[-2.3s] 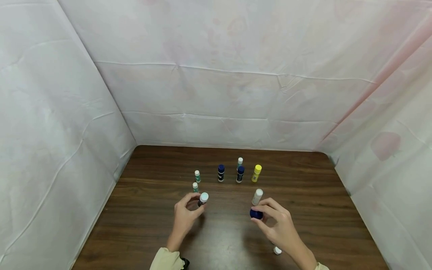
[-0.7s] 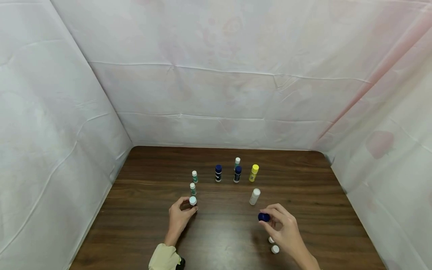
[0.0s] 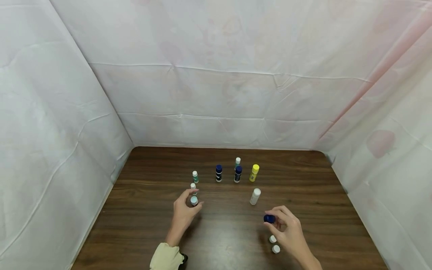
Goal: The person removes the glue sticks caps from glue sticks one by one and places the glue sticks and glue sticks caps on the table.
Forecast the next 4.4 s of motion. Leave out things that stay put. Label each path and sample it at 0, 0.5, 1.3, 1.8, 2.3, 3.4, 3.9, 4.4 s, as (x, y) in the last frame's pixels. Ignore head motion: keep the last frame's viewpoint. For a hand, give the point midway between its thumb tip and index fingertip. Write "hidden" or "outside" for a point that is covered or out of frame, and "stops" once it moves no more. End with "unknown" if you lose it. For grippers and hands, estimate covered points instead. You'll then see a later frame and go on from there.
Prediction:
dark blue cap: (269, 219) (272, 221) (272, 224) (271, 227) stops
left hand: (199, 198) (217, 195) (240, 199) (249, 199) (253, 197) (253, 199) (249, 200) (248, 201)

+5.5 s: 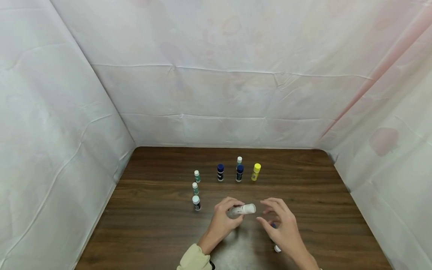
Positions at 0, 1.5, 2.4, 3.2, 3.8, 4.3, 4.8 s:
white glue stick: (242, 210) (230, 219) (221, 218) (212, 218) (203, 218) (199, 219) (198, 219)
clear plastic cap: (250, 208) (250, 216) (249, 214) (252, 213) (258, 212) (262, 211) (265, 212)
left hand: (243, 212) (232, 222) (225, 220) (214, 220) (204, 220) (200, 221) (197, 222)
right hand: (259, 213) (245, 221) (244, 220) (246, 218) (253, 216) (257, 216) (260, 215)

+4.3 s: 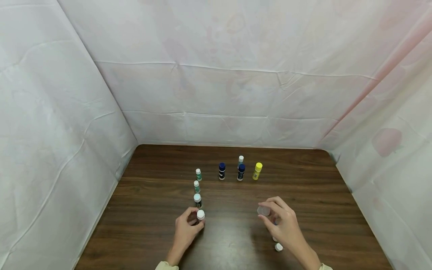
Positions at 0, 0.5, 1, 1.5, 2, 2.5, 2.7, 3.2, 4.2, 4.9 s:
clear plastic cap: (263, 210) (266, 211) (268, 212) (272, 212) (274, 214) (274, 215) (273, 215) (272, 216) stops
left hand: (201, 219) (199, 220) (199, 215) (206, 205) (215, 191) (220, 182) (224, 180) (224, 175) stops
right hand: (259, 215) (262, 214) (264, 215) (268, 216) (271, 216) (271, 216) (270, 216) stops

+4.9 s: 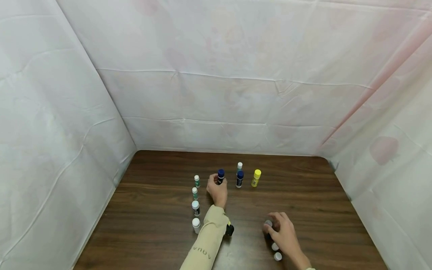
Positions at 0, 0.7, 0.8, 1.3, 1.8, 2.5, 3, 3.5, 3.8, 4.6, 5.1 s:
dark blue glue stick: (220, 178) (222, 178) (223, 178) (226, 180) (228, 187) (230, 205) (229, 212) (228, 220) (227, 221) (224, 219) (224, 216)
dark blue cap: (221, 172) (224, 171) (225, 171) (229, 173) (233, 181) (240, 202) (240, 209) (240, 218) (239, 220) (243, 213) (242, 212)
left hand: (222, 178) (224, 178) (225, 178) (227, 179) (231, 187) (235, 206) (234, 214) (232, 223) (231, 225) (227, 222) (226, 219)
right hand: (266, 223) (269, 219) (269, 218) (268, 212) (264, 206) (253, 203) (241, 213) (235, 222) (234, 224) (239, 219) (238, 218)

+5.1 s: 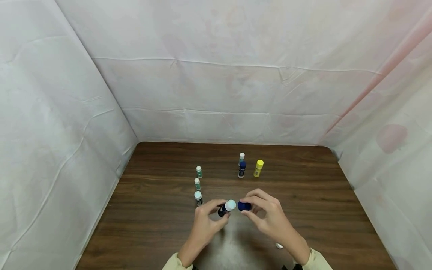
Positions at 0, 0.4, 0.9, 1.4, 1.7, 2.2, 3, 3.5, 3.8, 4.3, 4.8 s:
dark blue glue stick: (226, 208) (225, 205) (223, 198) (219, 190) (217, 185) (215, 176) (215, 167) (218, 168) (218, 170) (215, 172) (215, 172)
dark blue cap: (244, 205) (247, 205) (249, 204) (252, 204) (254, 203) (258, 202) (270, 200) (276, 204) (280, 207) (283, 212) (284, 215)
left hand: (228, 211) (226, 207) (224, 200) (220, 192) (219, 187) (216, 178) (215, 169) (219, 169) (218, 171) (214, 172) (214, 173)
right hand: (240, 210) (243, 210) (245, 208) (248, 208) (250, 207) (254, 206) (266, 203) (273, 206) (278, 209) (281, 214) (281, 217)

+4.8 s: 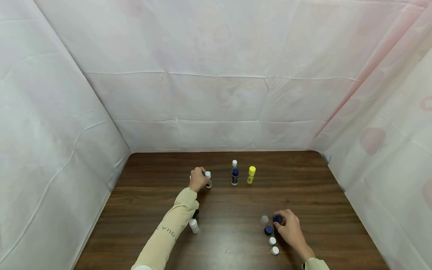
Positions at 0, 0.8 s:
left hand: (208, 180) (217, 174)

